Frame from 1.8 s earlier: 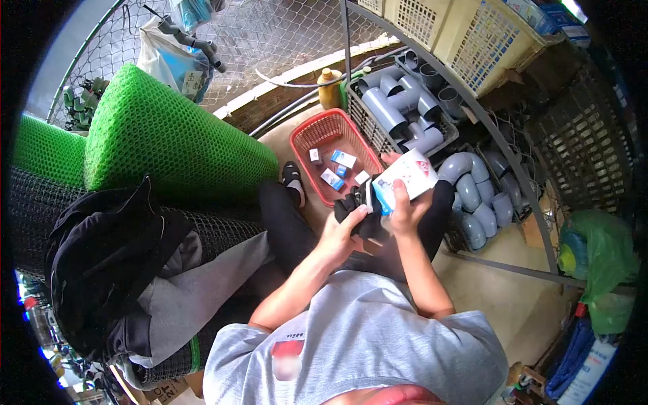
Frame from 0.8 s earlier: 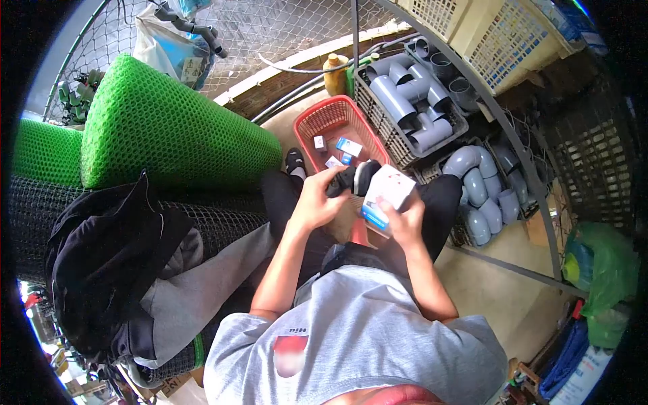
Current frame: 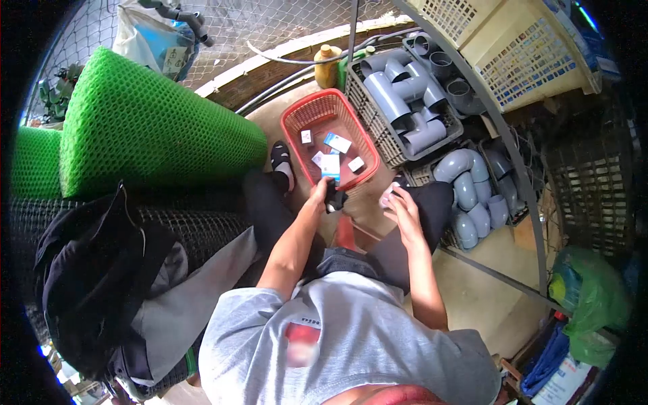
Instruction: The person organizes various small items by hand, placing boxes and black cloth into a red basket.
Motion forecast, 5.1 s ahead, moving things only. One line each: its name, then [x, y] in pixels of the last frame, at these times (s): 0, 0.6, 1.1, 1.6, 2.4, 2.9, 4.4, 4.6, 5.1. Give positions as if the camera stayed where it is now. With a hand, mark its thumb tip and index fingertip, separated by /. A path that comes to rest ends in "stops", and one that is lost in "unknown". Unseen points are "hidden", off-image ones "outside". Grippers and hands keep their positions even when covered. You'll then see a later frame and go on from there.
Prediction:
black cloth with grey band: [334, 198] [337, 192] [408, 192] [461, 224] [470, 231] [445, 222] [365, 164] [329, 187] [318, 202]
white and blue box: hidden hidden hidden hidden [571, 35] outside [333, 181] [315, 162] [302, 163]
left hand: [330, 177]/[336, 183] [339, 175]/[340, 182] [405, 162]/[404, 141] unknown
right hand: [392, 196]/[393, 188] [399, 199]/[400, 192] [417, 188]/[411, 178] [436, 222]/[445, 208] [470, 228]/[458, 215] [454, 218]/[442, 206] [350, 177]/[350, 164] [323, 212]/[322, 175] [326, 223]/[317, 194]

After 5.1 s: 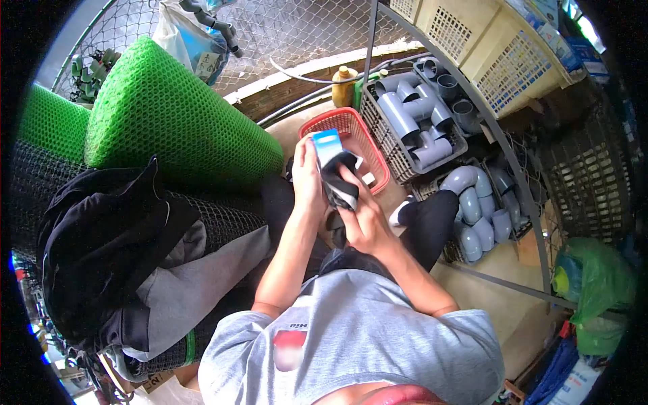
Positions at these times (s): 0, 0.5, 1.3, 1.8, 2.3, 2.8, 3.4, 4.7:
black cloth with grey band: [340, 182] [396, 163] [379, 182] [344, 189] [366, 217] [379, 209] [346, 206] [340, 204]
white and blue box: [328, 150] [359, 174] [353, 186] [324, 192] [337, 177] [360, 154] stops
left hand: [311, 142]/[320, 134] [370, 190]/[340, 158] [351, 181]/[347, 168] [318, 192]/[329, 188] [339, 178]/[341, 180] [361, 185]/[362, 186] [343, 192]/[351, 190] [322, 188]/[337, 187]
right hand: [346, 201]/[340, 176] [398, 168]/[388, 164] [371, 195]/[368, 184] [342, 209]/[342, 194] [367, 217]/[366, 216] [380, 210]/[379, 206] [404, 167]/[412, 149] [551, 53]/[562, 43]

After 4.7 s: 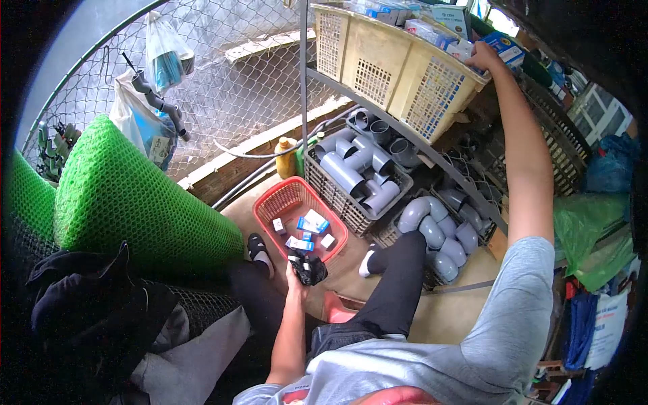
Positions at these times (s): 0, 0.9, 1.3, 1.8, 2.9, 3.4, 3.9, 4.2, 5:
black cloth with grey band: [309, 268] [302, 249] [347, 232] [335, 240] [325, 211] [360, 240] [328, 229] [354, 251] [352, 241]
white and blue box: [466, 53] [419, 187] [359, 234] [341, 244] [357, 241] [356, 265] [351, 245] [385, 220] [347, 232]
left hand: [288, 257]/[302, 253] [283, 236]/[295, 225] [344, 241]/[342, 210] [327, 248]/[322, 223] [344, 239]/[362, 211] [343, 245]/[360, 229] [316, 229]/[319, 201] [349, 265]/[353, 240] [348, 240]/[354, 215]
right hand: [464, 64]/[472, 50] [439, 178]/[405, 177] [358, 224]/[345, 215] [348, 233]/[342, 224] [364, 217]/[346, 203] [344, 257]/[345, 224] [354, 257]/[348, 222] [401, 213]/[374, 202] [356, 231]/[340, 212]

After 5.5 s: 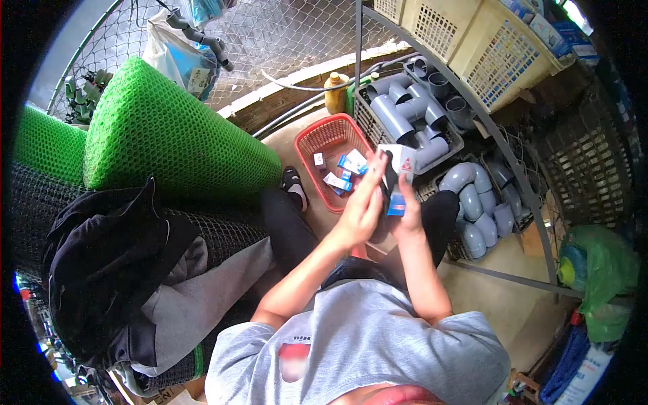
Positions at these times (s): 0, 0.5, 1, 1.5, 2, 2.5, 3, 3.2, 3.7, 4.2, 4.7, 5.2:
black cloth with grey band: [386, 192] [365, 161] [384, 239] [347, 232] [353, 186] [363, 188] [372, 198] [362, 226] [346, 229] [342, 220] stops
white and blue box: [399, 179] [373, 195] [424, 182] [358, 196] [382, 197] [372, 209] [394, 186] [398, 191] [350, 197] [339, 196] stops
left hand: [376, 188]/[382, 157] [357, 173]/[357, 147] [380, 237]/[389, 217] [364, 212]/[357, 202] [361, 198]/[347, 170] [352, 207]/[363, 186] [371, 219]/[375, 196] [363, 219]/[372, 210] [355, 203]/[355, 211] [345, 207]/[341, 206] stops
right hand: [405, 176]/[386, 161] [380, 200]/[374, 179] [423, 181]/[423, 164] [364, 202]/[367, 193] [390, 181]/[376, 181] [382, 191]/[369, 187] [399, 176]/[395, 181] [395, 181]/[406, 185] [362, 196]/[373, 184] [392, 199]/[396, 189] [572, 52]/[575, 41] [551, 46]/[558, 33]

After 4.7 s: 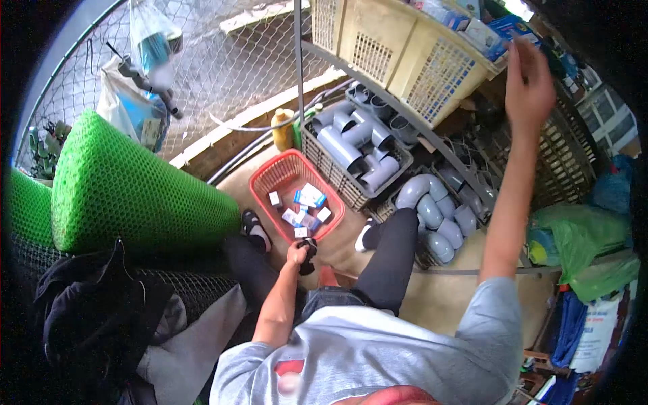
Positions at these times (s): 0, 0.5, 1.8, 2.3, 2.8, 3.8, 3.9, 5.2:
black cloth with grey band: [307, 255] [307, 253] [358, 212] [351, 202] [345, 200] [368, 235] [363, 223] [341, 255]
white and blue box: [484, 39] [483, 40] [347, 220] [351, 234] [345, 236] [369, 223] [361, 233] [359, 230]
left hand: [309, 245]/[305, 241] [307, 243]/[305, 237] [337, 245]/[358, 220] [332, 231]/[343, 209] [333, 238]/[355, 215] [349, 256]/[367, 233] [349, 247]/[365, 223] [326, 245]/[342, 238]
right hand: [508, 54]/[511, 42] [487, 46]/[495, 31] [372, 216]/[347, 207] [366, 221]/[345, 209] [361, 214]/[355, 199] [388, 217]/[377, 200] [383, 219]/[367, 202] [344, 241]/[374, 219]

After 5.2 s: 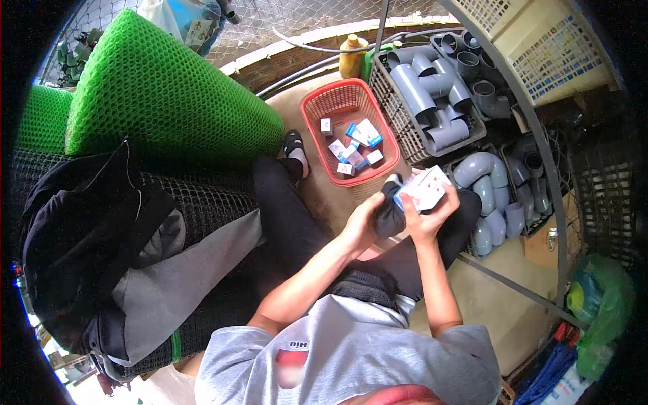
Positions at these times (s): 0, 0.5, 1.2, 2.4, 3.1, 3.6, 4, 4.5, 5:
black cloth with grey band: [390, 211] [377, 224] [366, 191] [360, 199] [343, 176] [365, 178] [382, 187] [389, 194] [392, 166]
white and blue box: [423, 189] [425, 184] [382, 199] [373, 193] [358, 150] [362, 147] hidden hidden hidden
left hand: [376, 194]/[396, 191] [361, 200]/[383, 204] [367, 219]/[375, 199] [379, 205]/[368, 188] [359, 159]/[350, 149] [366, 161]/[369, 161] [369, 164]/[371, 169] [379, 178]/[374, 174] [358, 164]/[351, 150]
right hand: [400, 196]/[446, 183] [403, 190]/[454, 173] [373, 212]/[387, 182] [378, 209]/[389, 178] [455, 212]/[470, 197] [412, 200]/[426, 182] [395, 199]/[402, 192] [414, 192]/[421, 184] [428, 180]/[437, 173]

